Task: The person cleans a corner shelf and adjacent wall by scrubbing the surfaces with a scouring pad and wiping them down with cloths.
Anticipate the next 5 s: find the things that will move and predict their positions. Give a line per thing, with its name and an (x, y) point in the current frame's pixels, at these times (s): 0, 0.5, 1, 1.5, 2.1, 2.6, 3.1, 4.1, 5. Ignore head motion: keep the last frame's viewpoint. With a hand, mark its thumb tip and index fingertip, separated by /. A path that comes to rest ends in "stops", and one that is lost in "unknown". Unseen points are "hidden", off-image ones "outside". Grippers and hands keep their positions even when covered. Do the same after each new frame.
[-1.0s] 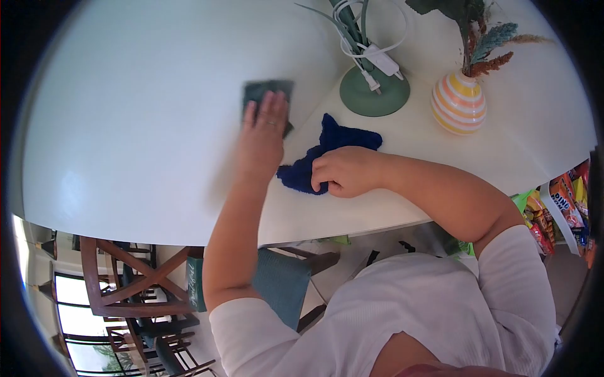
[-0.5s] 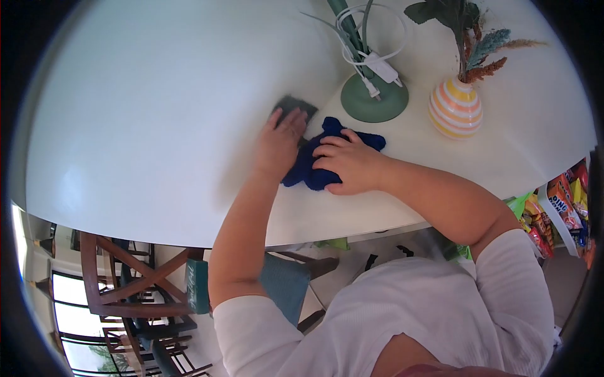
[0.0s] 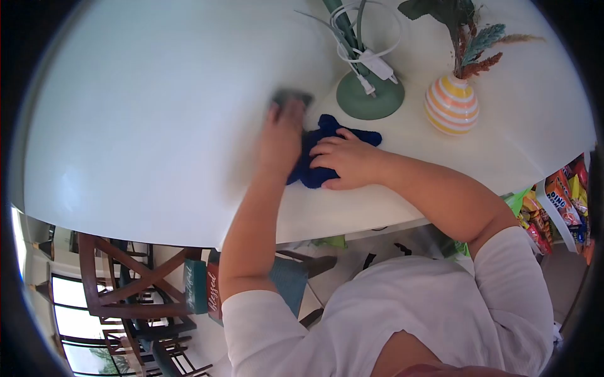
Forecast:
dark green scouring pad: (291, 107) (270, 127) (235, 131) (273, 109) (298, 103) (264, 124) (215, 143) (225, 110) (269, 120)
left hand: (289, 127)/(297, 108) (265, 149)/(278, 125) (249, 156)/(255, 128) (274, 134)/(284, 111) (299, 122)/(305, 107) (270, 148)/(284, 122) (232, 168)/(239, 140) (239, 139)/(244, 114) (272, 140)/(280, 121)

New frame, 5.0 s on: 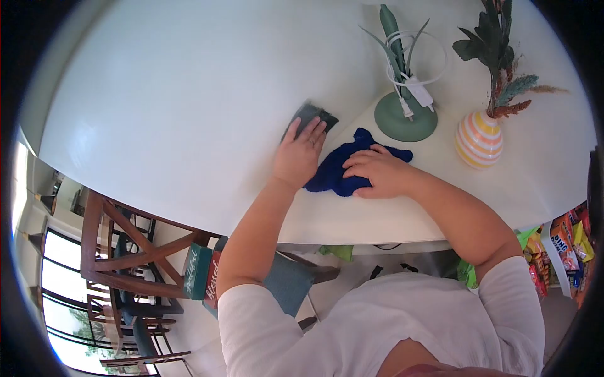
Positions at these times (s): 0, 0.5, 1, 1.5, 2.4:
dark green scouring pad: (311, 123) (288, 68) (288, 149) (289, 182) (313, 215)
dark blue cloth: (351, 163) (350, 163) (351, 161) (371, 131) (333, 75)
left hand: (311, 143)/(321, 126) (306, 97)/(312, 75) (285, 168)/(299, 148) (295, 205)/(302, 173) (302, 210)/(304, 193)
right hand: (360, 195)/(349, 177) (361, 196)/(350, 177) (357, 187)/(347, 168) (382, 111)/(371, 112) (318, 98)/(317, 85)

